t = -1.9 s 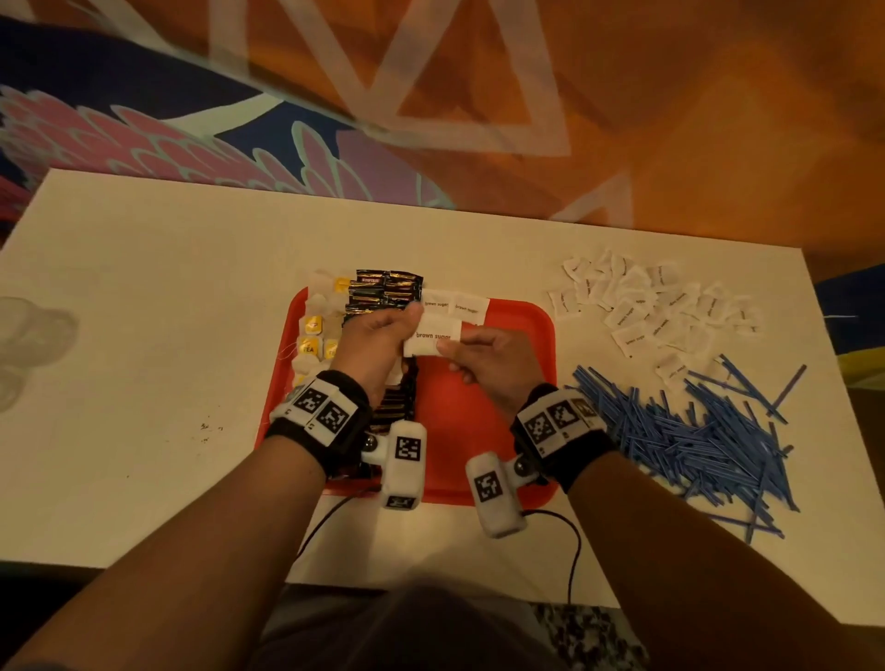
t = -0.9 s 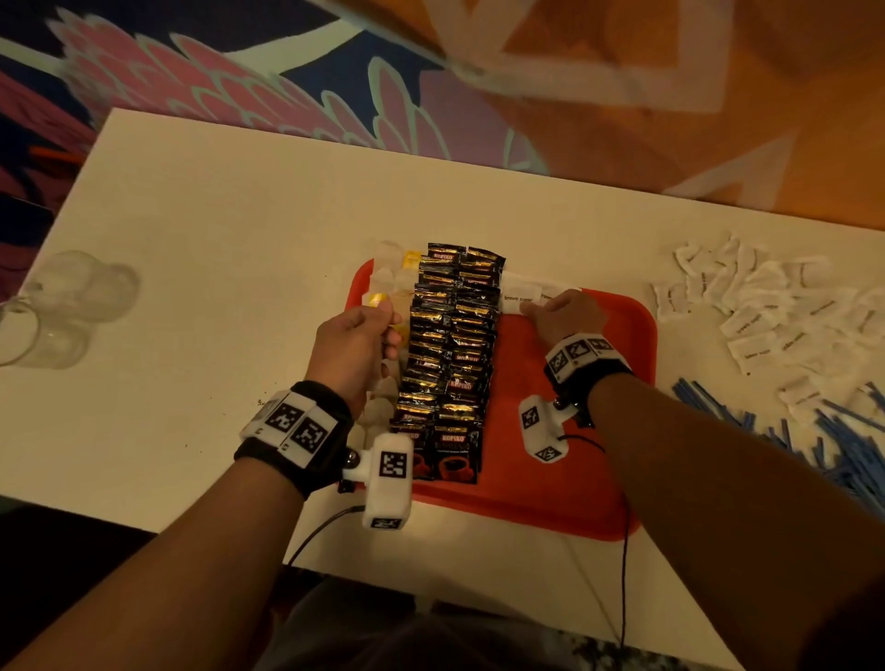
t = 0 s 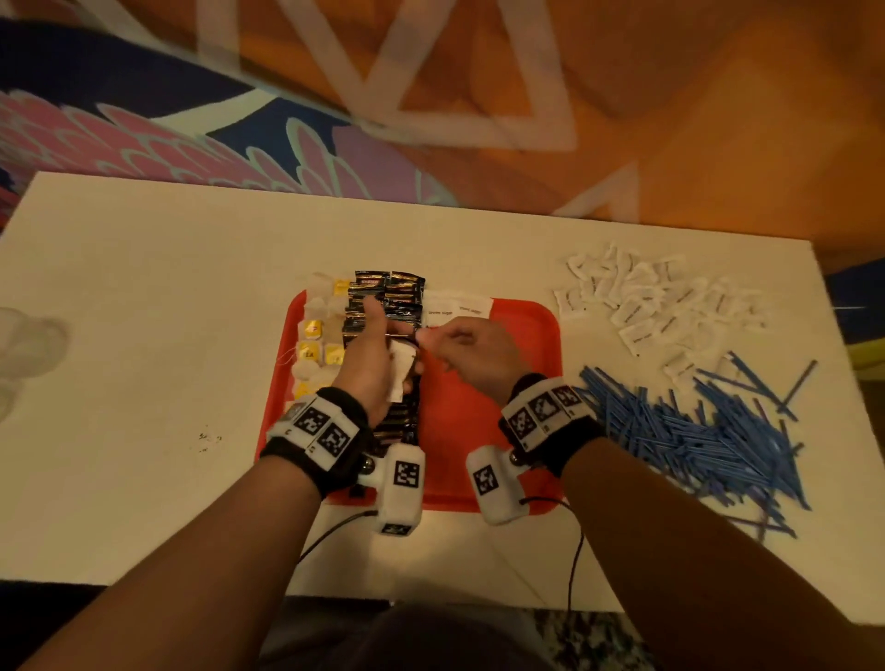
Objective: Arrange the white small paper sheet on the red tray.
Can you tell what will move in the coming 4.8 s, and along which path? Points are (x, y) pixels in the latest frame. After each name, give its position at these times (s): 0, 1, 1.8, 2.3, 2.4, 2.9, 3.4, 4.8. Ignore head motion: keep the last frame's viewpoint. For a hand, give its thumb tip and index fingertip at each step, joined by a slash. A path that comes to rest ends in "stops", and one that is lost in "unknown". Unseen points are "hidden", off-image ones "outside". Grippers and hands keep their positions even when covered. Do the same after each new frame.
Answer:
white sugar packet: (401, 365) (471, 374) (473, 362) (462, 333) (471, 324) (471, 318) stops
white sugar packet: hidden (453, 394) (424, 353) (377, 332) (364, 333) (325, 347) (323, 350) (458, 367)
left hand: (371, 294)/(420, 331) (473, 367)/(485, 354) (464, 353)/(461, 350) (403, 317)/(409, 321) (388, 320)/(395, 323) (352, 332)/(359, 333) (345, 332)/(353, 347) (459, 354)/(449, 336)
right hand: (418, 334)/(427, 348) (490, 359)/(492, 362) (478, 349)/(482, 342) (471, 331)/(481, 328) (474, 324)/(484, 322) (480, 313)/(496, 311) (467, 329)/(463, 313) (464, 370)/(476, 359)

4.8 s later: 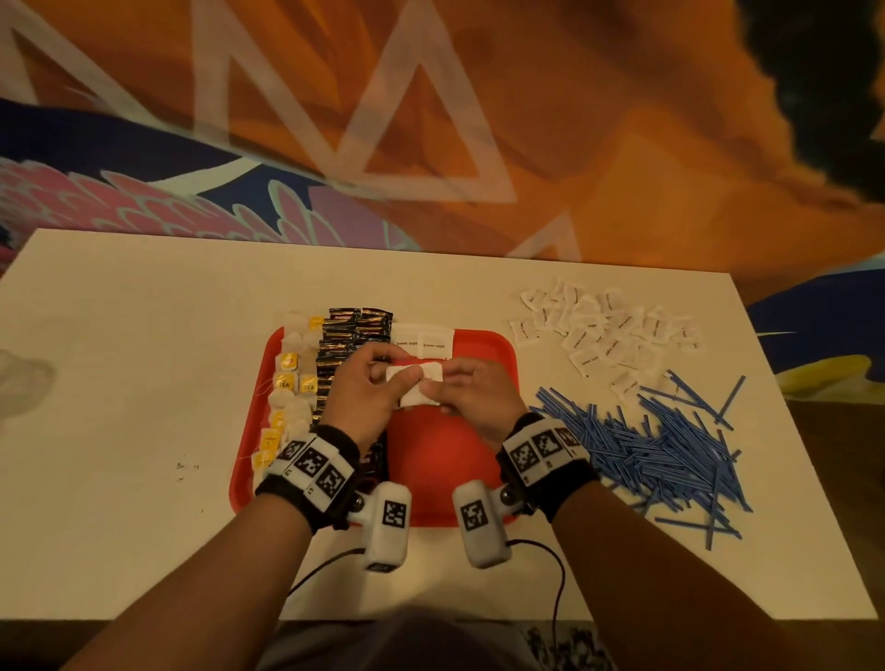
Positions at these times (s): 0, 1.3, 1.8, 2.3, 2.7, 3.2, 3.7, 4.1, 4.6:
white sugar packet: (415, 383) (411, 352) (409, 353) hidden hidden hidden (407, 351) stops
bunch of white sugar packets: hidden hidden hidden hidden hidden (554, 320) (552, 352) (568, 359) (463, 365)
left hand: (415, 371)/(406, 356) (268, 384)/(275, 367) (271, 389)/(275, 374) (474, 368)/(480, 342) (520, 334)/(565, 314) (539, 352)/(561, 324) (548, 353)/(548, 341) (570, 362)/(569, 363) (446, 313)/(491, 337)
right hand: (420, 385)/(429, 374) (412, 351)/(425, 356) (412, 359)/(408, 346) (535, 389)/(526, 385) (590, 427)/(590, 416) (609, 441)/(611, 429) (607, 434)/(610, 423) (575, 381)/(587, 342) (444, 377)/(443, 326)

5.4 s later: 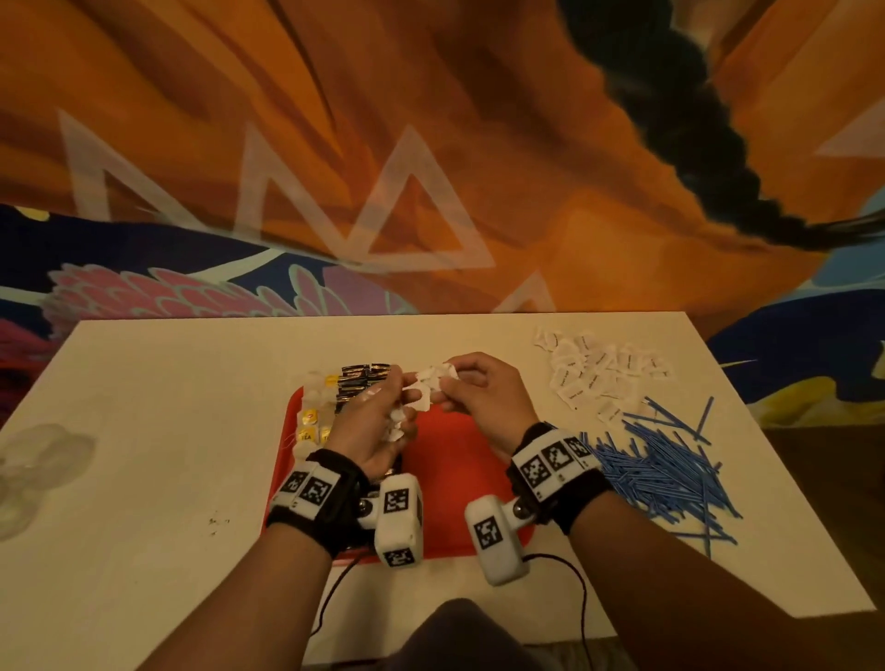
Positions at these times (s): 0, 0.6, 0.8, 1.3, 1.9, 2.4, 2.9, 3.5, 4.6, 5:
bunch of white sugar packets: (393, 419) (389, 394) (387, 392) (379, 394) (351, 423) (334, 433) (336, 438) (397, 423) (401, 408) (388, 406)
white sugar packet: (430, 385) (431, 389) (430, 382) (421, 395) (441, 403) (438, 399) (437, 397) hidden hidden hidden
left hand: (403, 372)/(418, 382) (421, 378)/(423, 384) (411, 370)/(413, 375) (407, 375)/(406, 385) (375, 401)/(380, 413) (357, 414)/(364, 423) (362, 416)/(367, 432) (380, 360)/(414, 415) (427, 394)/(427, 397) (413, 388)/(412, 393)
right hand: (440, 381)/(443, 374) (429, 386)/(435, 373) (425, 389)/(434, 378) (428, 386)/(435, 383) (450, 399)/(455, 398) (446, 398)/(454, 397) (443, 407)/(432, 391) (401, 409)/(402, 408) (437, 406)/(440, 403) (432, 413)/(442, 407)

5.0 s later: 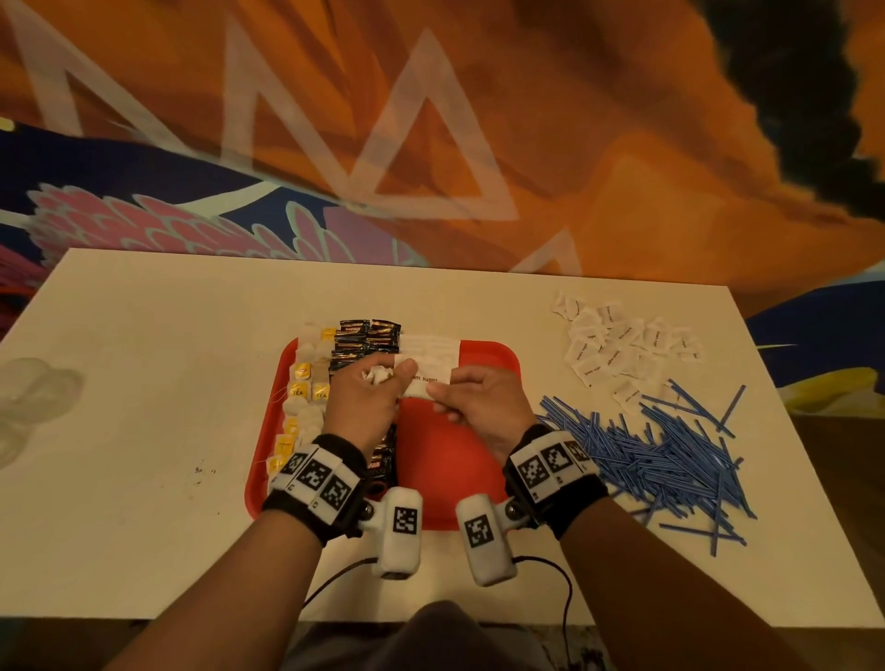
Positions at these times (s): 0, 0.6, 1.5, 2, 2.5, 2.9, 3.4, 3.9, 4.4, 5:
bunch of white sugar packets: (379, 375) (331, 380) (296, 399) (348, 391) (392, 410) hidden hidden hidden hidden hidden
white sugar packet: (426, 379) (428, 368) (412, 366) hidden hidden hidden hidden hidden (413, 364) (413, 364)
white sugar packet: hidden hidden hidden hidden (414, 380) (424, 386) (425, 394) (420, 380) (423, 374) (439, 370)
left hand: (408, 357)/(407, 362) (353, 364)/(361, 373) (322, 383)/(332, 392) (376, 386)/(369, 389) (417, 378)/(421, 385) (418, 359)/(423, 374) (415, 368)/(420, 374) (400, 360)/(393, 350) (383, 381)/(386, 353) (342, 398)/(347, 374)
right hand: (427, 386)/(439, 381) (439, 373)/(444, 369) (415, 370)/(409, 360) (374, 369)/(378, 369) (431, 372)/(431, 371) (430, 388)/(442, 379) (422, 381)/(423, 376) (426, 385)/(430, 378) (434, 374)/(442, 372) (450, 365)/(460, 365)

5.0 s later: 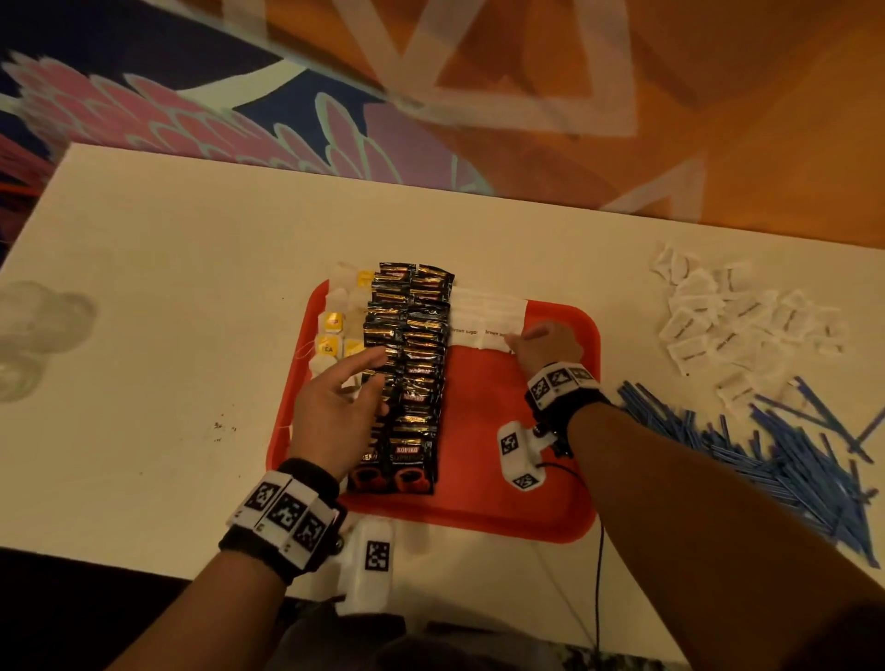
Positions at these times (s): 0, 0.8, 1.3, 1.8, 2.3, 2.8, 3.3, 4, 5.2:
bunch of white sugar packets: hidden (390, 408) (429, 421) hidden hidden hidden hidden hidden hidden
white sugar packet: hidden hidden (452, 405) (475, 392) (480, 443) (481, 407) (489, 378) (470, 345) hidden
left hand: (377, 376)/(384, 348) (384, 367)/(412, 363) (426, 360)/(456, 355) (473, 399)/(474, 390) (478, 409)/(482, 411) (468, 402)/(470, 386) (456, 379)/(479, 357) (357, 369)/(369, 353) (392, 325)/(447, 360)
right hand: (511, 332)/(524, 332) (437, 357)/(441, 353) (474, 394)/(474, 399) (468, 423)/(485, 402) (491, 417)/(491, 421) (479, 392)/(476, 397) (531, 347)/(497, 359) (473, 343)/(486, 341) (411, 413)/(415, 403)

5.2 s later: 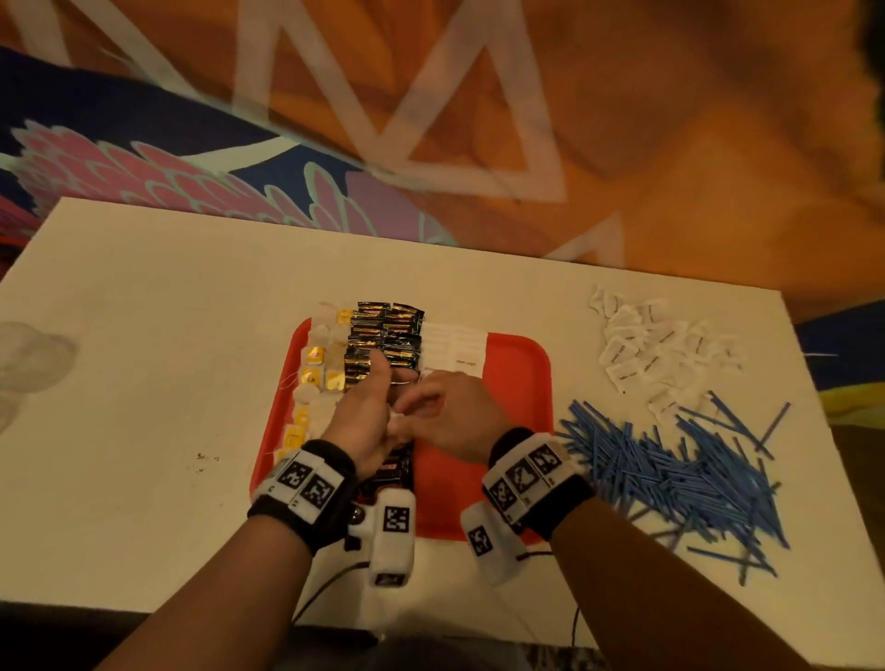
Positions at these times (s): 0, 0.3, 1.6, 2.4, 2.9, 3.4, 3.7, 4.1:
white sugar packet: (394, 416) (434, 412) (464, 407) (459, 398) (466, 380) (459, 375) (453, 376) (462, 377)
left hand: (377, 347)/(422, 377) (433, 360)/(457, 387) (443, 393)/(449, 390) (449, 390)/(445, 380) (393, 372)/(396, 374) (339, 398)/(343, 398) (326, 408)/(330, 408) (375, 401)/(381, 401)
right hand: (394, 421)/(397, 413) (434, 412)/(438, 412) (479, 390)/(481, 394) (466, 392)/(469, 382) (471, 373)/(480, 370) (468, 371)/(480, 366) (455, 381)/(448, 367) (491, 404)/(496, 383)

